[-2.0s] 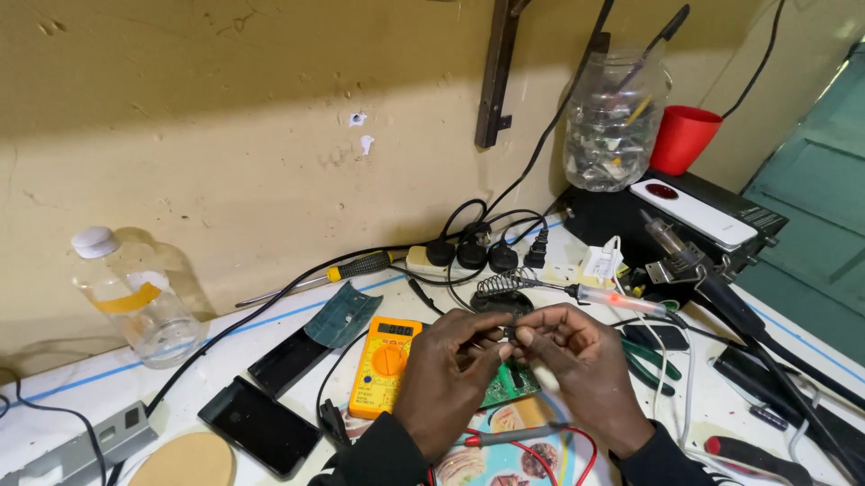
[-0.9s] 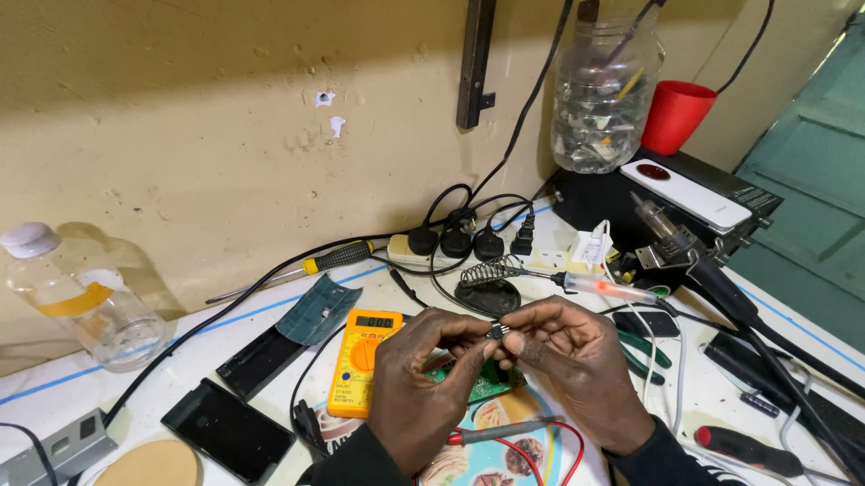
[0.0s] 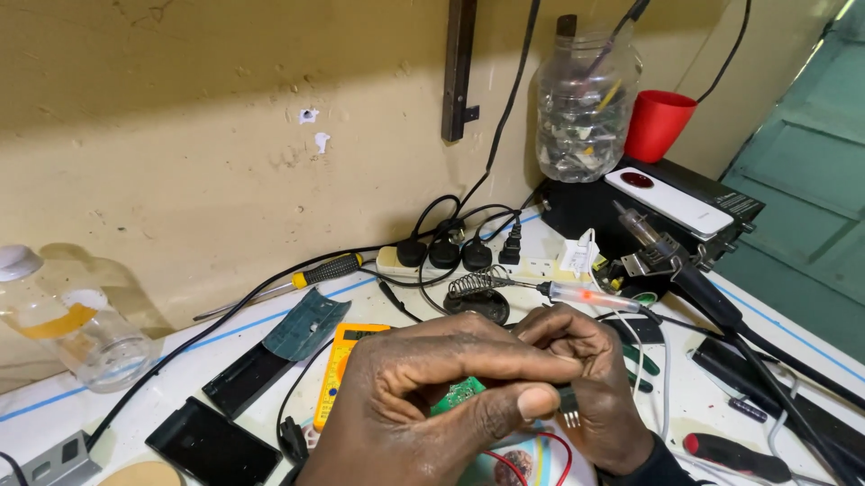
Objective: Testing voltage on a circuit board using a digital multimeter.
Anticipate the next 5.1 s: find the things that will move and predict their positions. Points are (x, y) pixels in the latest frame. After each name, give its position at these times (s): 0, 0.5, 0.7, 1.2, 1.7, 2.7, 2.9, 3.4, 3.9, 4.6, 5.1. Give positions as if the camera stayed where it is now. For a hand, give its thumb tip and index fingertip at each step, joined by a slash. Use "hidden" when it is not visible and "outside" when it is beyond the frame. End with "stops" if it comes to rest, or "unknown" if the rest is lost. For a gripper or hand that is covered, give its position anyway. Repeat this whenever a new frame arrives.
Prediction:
small black three-legged transistor: (568, 402) (579, 415) (581, 416) (582, 415) (490, 331) (445, 318) (445, 317) (442, 338) (491, 341) hidden hidden
left hand: (551, 389)/(570, 353) (562, 397)/(579, 369) (566, 398)/(581, 372) (568, 391)/(583, 366) (474, 328)/(491, 308) (431, 321)/(445, 304) (432, 321)/(446, 304) (428, 334)/(433, 334) (486, 343)/(483, 346) (510, 354)/(510, 357) (488, 360)/(490, 350)
right hand: (537, 372)/(526, 345) (530, 370)/(520, 347) (537, 361)/(521, 346) (537, 354)/(520, 345) (518, 327)/(513, 327) (497, 294)/(502, 302) (490, 299)/(493, 304) (528, 332)/(527, 318) (516, 342)/(505, 318) (535, 342)/(520, 313) (508, 345)/(508, 328)

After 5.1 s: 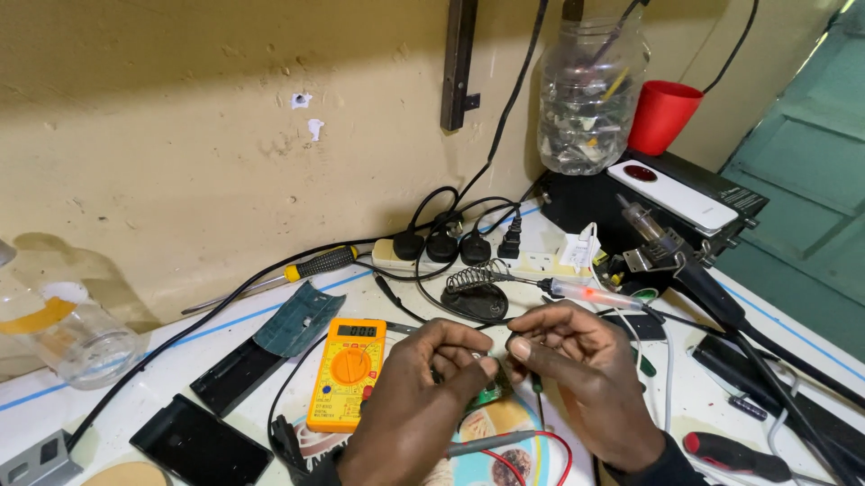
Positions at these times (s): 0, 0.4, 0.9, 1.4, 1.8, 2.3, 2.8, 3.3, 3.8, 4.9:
soldering iron with clear glowing handle: (577, 290) (577, 290) (648, 294) (597, 330) (587, 335) (584, 338) (592, 336) (583, 341) (590, 329) (578, 339)
left hand: (490, 362)/(493, 351) (429, 351)/(451, 325) (434, 317)/(441, 314) (433, 318)/(432, 307) (432, 317)/(433, 310) stops
right hand: (511, 346)/(511, 328) (511, 317)/(514, 303) (673, 277)/(634, 276) (585, 328)/(572, 314) (573, 335)/(561, 317) (569, 340)/(559, 320) (577, 338)/(570, 318) (569, 341)/(559, 320) (571, 329)/(571, 315) (553, 335)/(553, 322)

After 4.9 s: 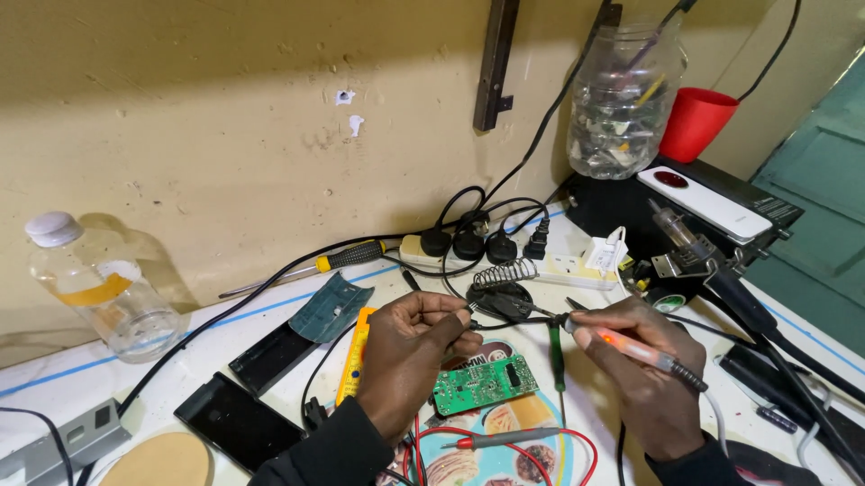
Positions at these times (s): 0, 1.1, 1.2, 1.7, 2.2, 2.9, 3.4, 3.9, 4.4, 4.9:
small black three-legged transistor: (469, 309) (468, 308) (468, 306) (467, 306) (469, 303) (507, 340) (546, 327) (582, 305) (550, 332) (546, 344)
soldering iron with clear glowing handle: (604, 335) (609, 337) (618, 335) (608, 334) (588, 309) hidden hidden hidden hidden hidden
green circuit board with yellow transformer: (484, 383) (484, 383) (484, 383) (484, 383) (484, 383) (484, 383) (499, 381) (499, 338) (492, 337) (502, 350)
left hand: (463, 313)/(465, 306) (463, 312)/(464, 307) (460, 312)/(464, 306) (462, 311)/(464, 306) (464, 310)/(463, 303) (503, 349)/(500, 338) (493, 409)/(503, 348) (486, 337)/(510, 309) (474, 332)/(509, 320) (481, 347)/(518, 334)
right hand: (579, 331)/(579, 318) (583, 335)/(585, 319) (601, 331)/(596, 315) (585, 329)/(590, 320) (584, 313)/(564, 306) (519, 351)/(507, 333) (552, 343)/(555, 327) (590, 323)/(588, 298) (561, 345)/(544, 317) (550, 360)/(551, 334)

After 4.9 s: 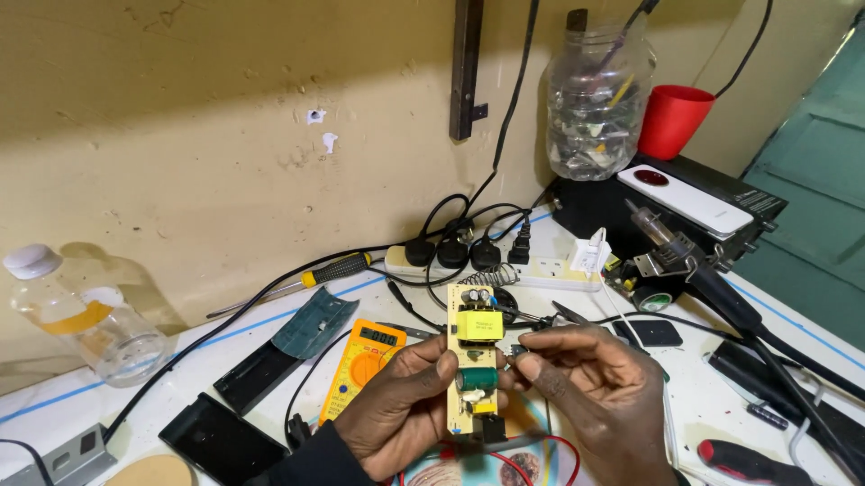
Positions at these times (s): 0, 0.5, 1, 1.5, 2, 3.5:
left hand: (452, 357)/(494, 342) (450, 364)/(497, 347) (460, 353)/(503, 340) (486, 389)/(503, 351) (490, 390)/(504, 353) (493, 379)/(502, 350)
right hand: (522, 367)/(523, 341) (531, 362)/(541, 350) (539, 357)/(529, 338) (533, 352)/(524, 339) (519, 350)/(525, 353) (511, 353)/(520, 358)

